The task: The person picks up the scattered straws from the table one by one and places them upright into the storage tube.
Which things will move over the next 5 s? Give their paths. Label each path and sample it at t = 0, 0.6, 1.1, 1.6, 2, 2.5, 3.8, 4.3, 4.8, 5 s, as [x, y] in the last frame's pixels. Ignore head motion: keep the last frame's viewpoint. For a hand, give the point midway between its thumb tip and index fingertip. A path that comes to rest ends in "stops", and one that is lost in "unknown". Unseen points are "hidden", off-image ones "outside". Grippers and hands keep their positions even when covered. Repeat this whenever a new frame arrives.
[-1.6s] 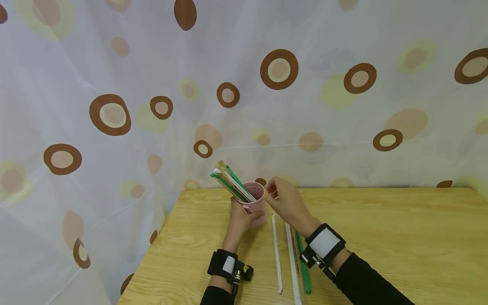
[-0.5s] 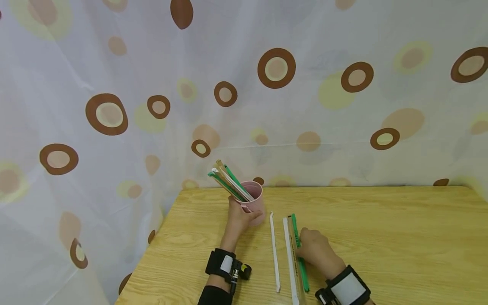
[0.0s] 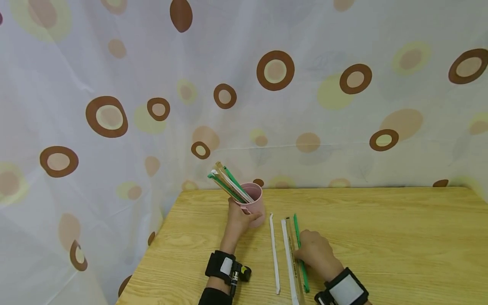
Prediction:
green wrapped straw: [300, 252] [302, 251] [302, 239] [301, 223] [300, 214] [300, 213] [254, 178] [240, 196] [236, 196] [235, 195]
right hand: [304, 249] [304, 246] [304, 234] [304, 220] [303, 215] [303, 214] [258, 179] [247, 190] stops

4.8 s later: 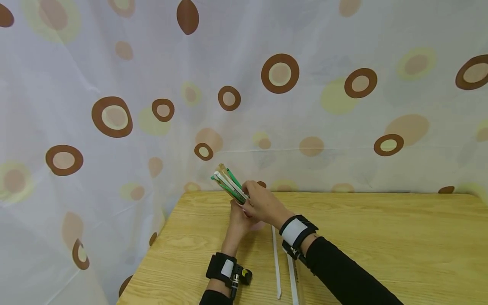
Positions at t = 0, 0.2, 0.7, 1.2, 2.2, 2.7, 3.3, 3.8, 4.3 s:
brown paper-wrapped straw: [296, 269] [296, 269] [296, 269] [296, 269] [298, 260] [297, 258] [297, 235] [299, 230] [299, 225]
right hand: [251, 194] [253, 192] [270, 196] [300, 238] [300, 253] [301, 252] [301, 231] [302, 224] [301, 220]

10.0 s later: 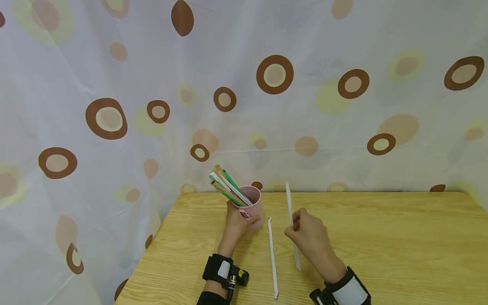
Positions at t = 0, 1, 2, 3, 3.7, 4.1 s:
white paper-wrapped straw: [293, 226] [292, 214] [249, 184] [236, 192] stops
right hand: [296, 222] [295, 211] [253, 179] [254, 194] [278, 245] unknown

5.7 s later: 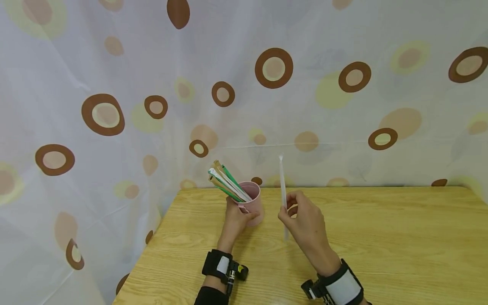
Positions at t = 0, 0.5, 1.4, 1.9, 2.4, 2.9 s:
white paper-wrapped straw: [284, 199] [284, 196] [256, 173] [242, 181] [237, 188] [236, 189]
right hand: [288, 202] [288, 201] [261, 179] [249, 181] [251, 183] unknown

